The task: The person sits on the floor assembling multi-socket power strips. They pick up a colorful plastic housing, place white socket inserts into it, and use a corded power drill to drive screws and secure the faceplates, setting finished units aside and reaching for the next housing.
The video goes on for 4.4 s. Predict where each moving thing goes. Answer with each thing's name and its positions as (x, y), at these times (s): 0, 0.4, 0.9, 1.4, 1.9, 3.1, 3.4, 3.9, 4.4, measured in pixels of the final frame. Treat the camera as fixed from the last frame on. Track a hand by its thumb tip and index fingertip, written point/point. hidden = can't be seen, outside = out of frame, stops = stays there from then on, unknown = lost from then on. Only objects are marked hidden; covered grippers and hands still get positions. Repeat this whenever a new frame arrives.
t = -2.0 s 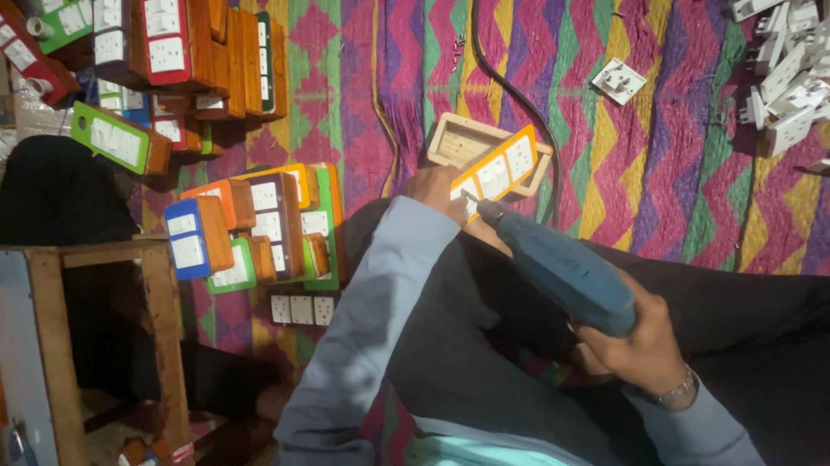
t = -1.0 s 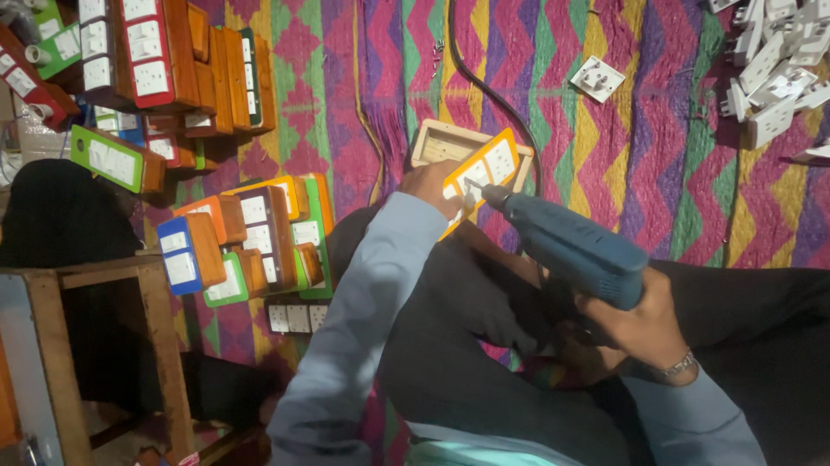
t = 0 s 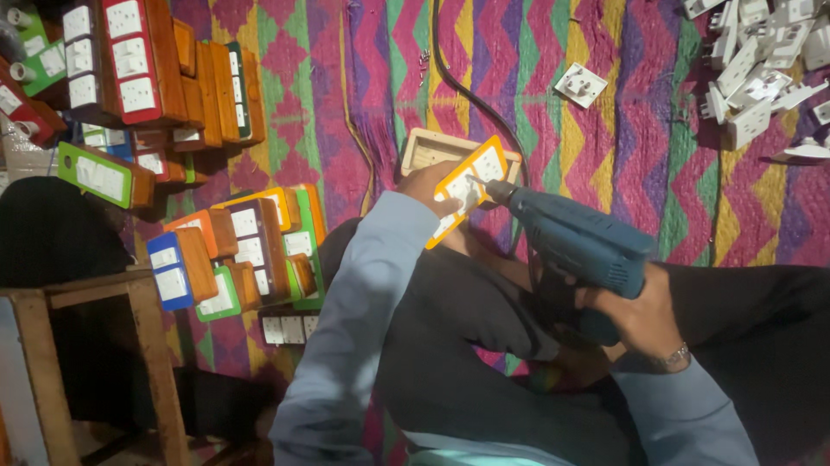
blue corded power drill: (577, 242) (570, 243) (569, 241) (586, 234) (588, 227) (707, 225) (710, 220) (715, 210) (714, 213)
yellow three-socket faceplate: (466, 189) (466, 188) (466, 189) (467, 190) (466, 190) (444, 168) (448, 152) (434, 130) (394, 127)
left hand: (457, 205)/(459, 166) (456, 205)/(462, 165) (457, 204)/(461, 165) (483, 190)/(477, 149) (476, 191)/(481, 149) (441, 166)/(434, 124) (444, 152)/(445, 115) (415, 141)/(406, 124) (382, 141)/(368, 136)
right hand: (585, 296)/(577, 269) (579, 291)/(586, 269) (581, 291)/(583, 266) (594, 287)/(589, 269) (595, 279)/(589, 261) (695, 258)/(681, 236) (706, 247)/(685, 221) (718, 237)/(693, 212) (719, 240)/(692, 216)

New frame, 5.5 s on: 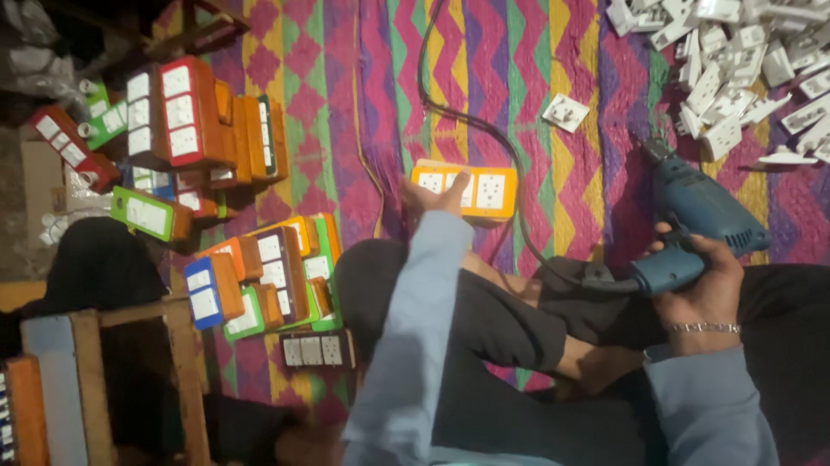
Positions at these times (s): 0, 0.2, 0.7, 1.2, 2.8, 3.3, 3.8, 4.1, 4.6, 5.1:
blue corded power drill: (700, 211) (700, 214) (701, 206) (697, 201) (641, 187) (687, 204) (693, 215) (693, 215) (705, 222) (568, 272)
yellow three-socket faceplate: (463, 190) (465, 188) (462, 184) (461, 184) (352, 189) (341, 198) stops
short wooden housing box: (467, 216) (467, 216) (467, 216) (466, 211) (365, 197) stops
left hand: (465, 180)/(404, 180) (459, 176)/(408, 163) (478, 221)/(482, 158) (468, 228)/(499, 168) (381, 170)/(326, 135) unknown
right hand: (697, 238)/(674, 219) (693, 238)/(673, 221) (696, 238)/(675, 219) (696, 237)/(673, 219) (421, 195)/(416, 202) (693, 242)/(674, 219) (693, 234)/(674, 224) (675, 242)/(662, 223) (628, 251)/(619, 234) (530, 324)/(557, 266)

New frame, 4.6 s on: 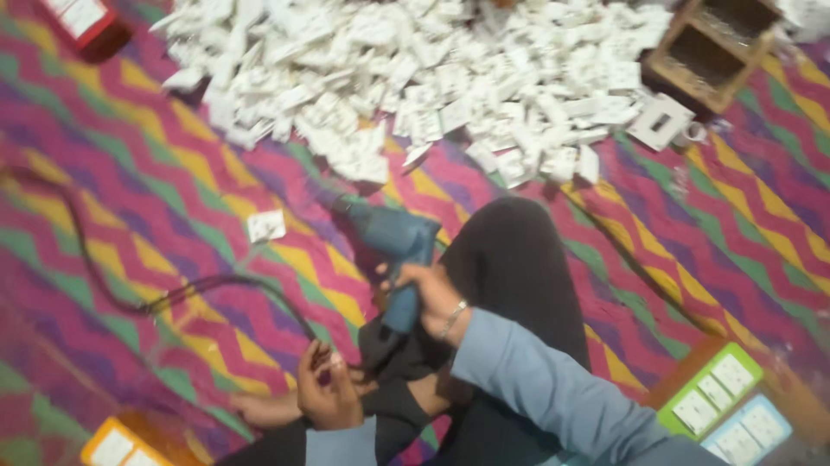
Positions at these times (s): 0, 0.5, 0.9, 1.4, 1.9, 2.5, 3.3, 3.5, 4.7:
blue corded power drill: (396, 246) (354, 357) (432, 299) (473, 317) (429, 346) (406, 329) (406, 329) (406, 329) (406, 312)
lime green faceplate with round hole: (709, 392) (709, 392) (709, 392) (682, 353) (457, 347) (212, 340) (243, 302) (268, 293) (286, 296)
long wooden housing box: (683, 374) (683, 374) (683, 374) (656, 347) (448, 360) (189, 377) (209, 329) (235, 316) (251, 312)
left hand: (340, 352)/(322, 340) (372, 327)/(365, 315) (416, 313)/(408, 297) (464, 348)/(427, 346) (494, 370)/(458, 331) (499, 332)/(467, 311) (313, 328)/(270, 313) (311, 339)/(252, 324) (280, 330)/(264, 320)
right hand: (399, 279)/(385, 272) (376, 412)/(360, 343) (679, 307)/(734, 290) (663, 325)/(745, 288) unknown

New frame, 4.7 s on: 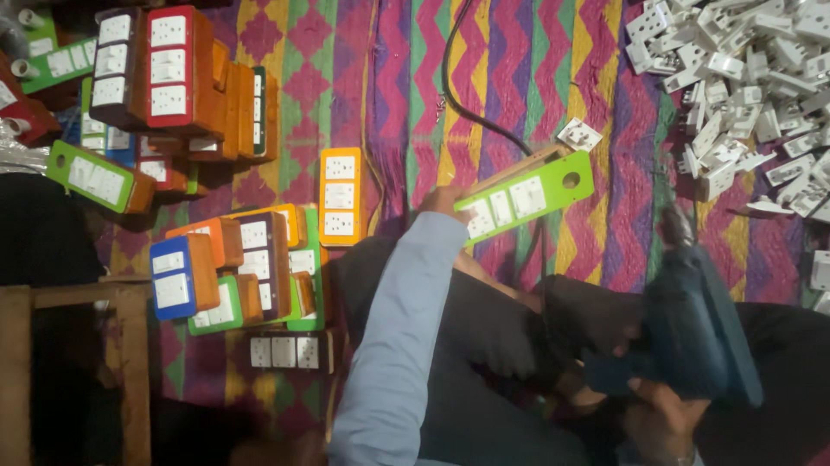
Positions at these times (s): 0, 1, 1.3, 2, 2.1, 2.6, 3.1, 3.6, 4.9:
blue corded power drill: (694, 326) (535, 298) (532, 298) (525, 304) (529, 301) (534, 298) (558, 283) (562, 278) (580, 265)
lime green faceplate with round hole: (521, 199) (483, 204) (484, 204) (485, 204) stops
left hand: (471, 214)/(466, 196) (436, 235)/(431, 213) (439, 235)/(438, 212) (438, 237)/(437, 214) (438, 236)/(437, 216) (437, 237)/(437, 218) (458, 227)/(457, 198) (455, 229)/(457, 203) (471, 231)/(474, 189)
right hand: (641, 385)/(668, 332) (543, 355)/(551, 302) (547, 354)/(550, 303) (539, 359)/(543, 313) (543, 355)/(553, 295) (544, 352)/(553, 292) (570, 339)/(566, 300) (568, 334)/(571, 288) (577, 322)/(581, 294)

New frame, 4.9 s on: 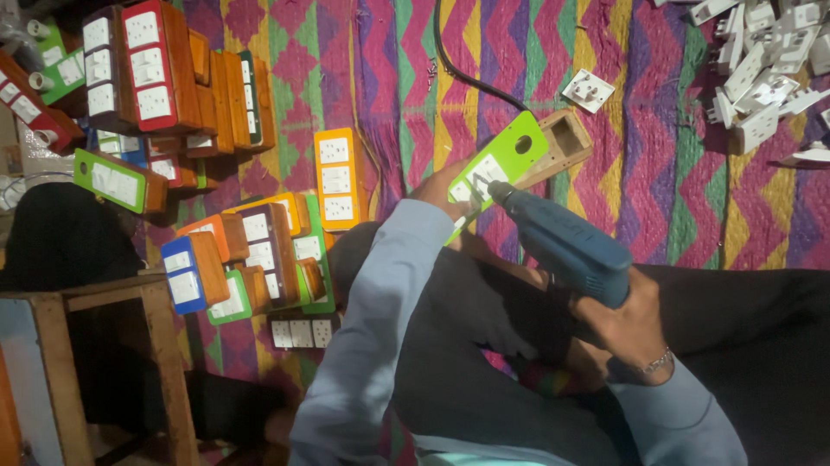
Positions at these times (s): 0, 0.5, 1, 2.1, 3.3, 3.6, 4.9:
blue corded power drill: (568, 246) (568, 247) (580, 245) (597, 235) (645, 240) (566, 257) (557, 254)
left hand: (469, 207)/(471, 160) (476, 213)/(478, 164) (479, 196)/(472, 160) (490, 200)/(478, 161) (450, 199)/(459, 165) (462, 193)/(455, 176) (472, 199)/(460, 176)
right hand: (580, 299)/(584, 269) (581, 299)/(589, 266) (595, 299)/(591, 274) (613, 292)/(599, 262) (647, 300)/(627, 258) (582, 313)/(585, 274) (574, 307)/(581, 263)

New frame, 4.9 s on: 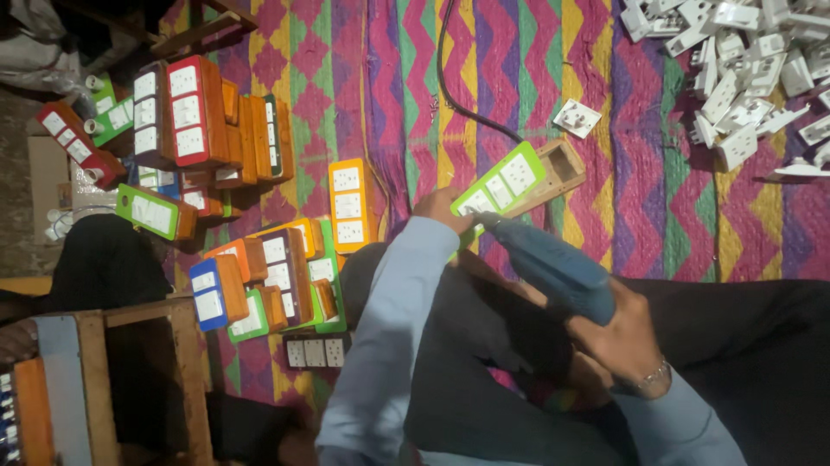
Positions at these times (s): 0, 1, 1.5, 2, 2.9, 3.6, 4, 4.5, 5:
blue corded power drill: (554, 268) (555, 264) (564, 262) (581, 250) (578, 253) (616, 231) (618, 227) (607, 229) (608, 221)
left hand: (474, 220)/(462, 199) (477, 217)/(468, 190) (481, 215)/(473, 188) (490, 211)/(484, 180) (497, 221)/(501, 186) (516, 199)/(509, 157) stops
right hand: (572, 319)/(577, 276) (572, 316)/(583, 271) (585, 313)/(589, 275) (594, 305)/(599, 277) (590, 305)/(603, 259) (625, 289)/(619, 269) (625, 280)/(621, 262) (617, 284)/(622, 262) (626, 271)/(629, 251)

